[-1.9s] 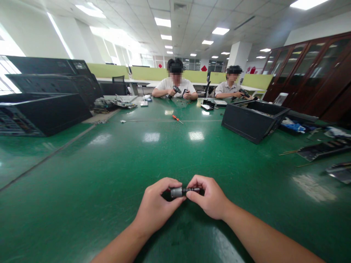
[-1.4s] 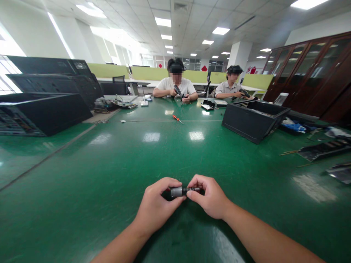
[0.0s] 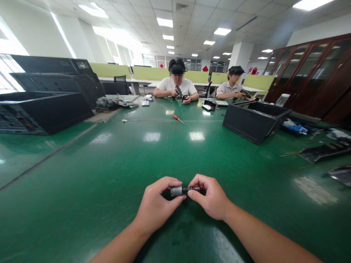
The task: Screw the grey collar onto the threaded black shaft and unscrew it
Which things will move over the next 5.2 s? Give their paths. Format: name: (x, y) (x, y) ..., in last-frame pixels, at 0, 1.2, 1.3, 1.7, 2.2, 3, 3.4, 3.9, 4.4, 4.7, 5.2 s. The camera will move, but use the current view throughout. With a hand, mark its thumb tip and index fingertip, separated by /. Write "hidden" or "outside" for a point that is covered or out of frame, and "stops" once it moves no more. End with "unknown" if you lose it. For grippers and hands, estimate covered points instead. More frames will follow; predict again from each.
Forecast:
metal coil spring: (194, 188) (194, 187) (194, 188) (194, 188) (195, 188) (195, 186) (196, 185) (197, 184) stops
left hand: (182, 194)/(181, 187) (182, 194)/(180, 187) (182, 194)/(180, 186) (182, 194)/(180, 186) (182, 194)/(180, 186) (181, 192)/(179, 185) (180, 192)/(179, 184) (180, 190)/(178, 183) (179, 190)/(177, 182) stops
right hand: (189, 193)/(191, 193) (189, 192)/(191, 192) (189, 192)/(191, 192) (190, 192)/(191, 192) (191, 192)/(192, 191) (191, 190)/(192, 190) (191, 189)/(193, 189) (192, 188)/(194, 188) stops

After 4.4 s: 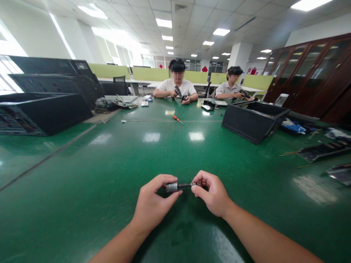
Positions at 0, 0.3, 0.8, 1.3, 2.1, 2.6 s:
metal coil spring: (197, 184) (197, 184) (198, 183) (198, 183) (199, 183) (204, 182)
left hand: (179, 190)/(177, 182) (178, 188)/(176, 182) (177, 188)/(176, 181) (177, 189)/(176, 181) (177, 188)/(175, 181) (174, 185)/(172, 177)

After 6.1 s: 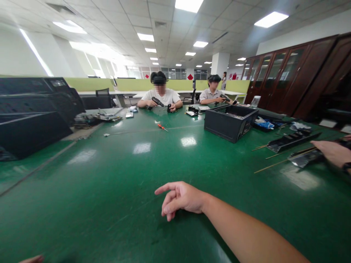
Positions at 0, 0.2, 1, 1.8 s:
black shaft with grey collar and spring: hidden (129, 206) (158, 197) (159, 199)
right hand: (163, 215)/(155, 197) (163, 209)/(162, 191) (166, 204)/(164, 196) (165, 203)/(164, 200)

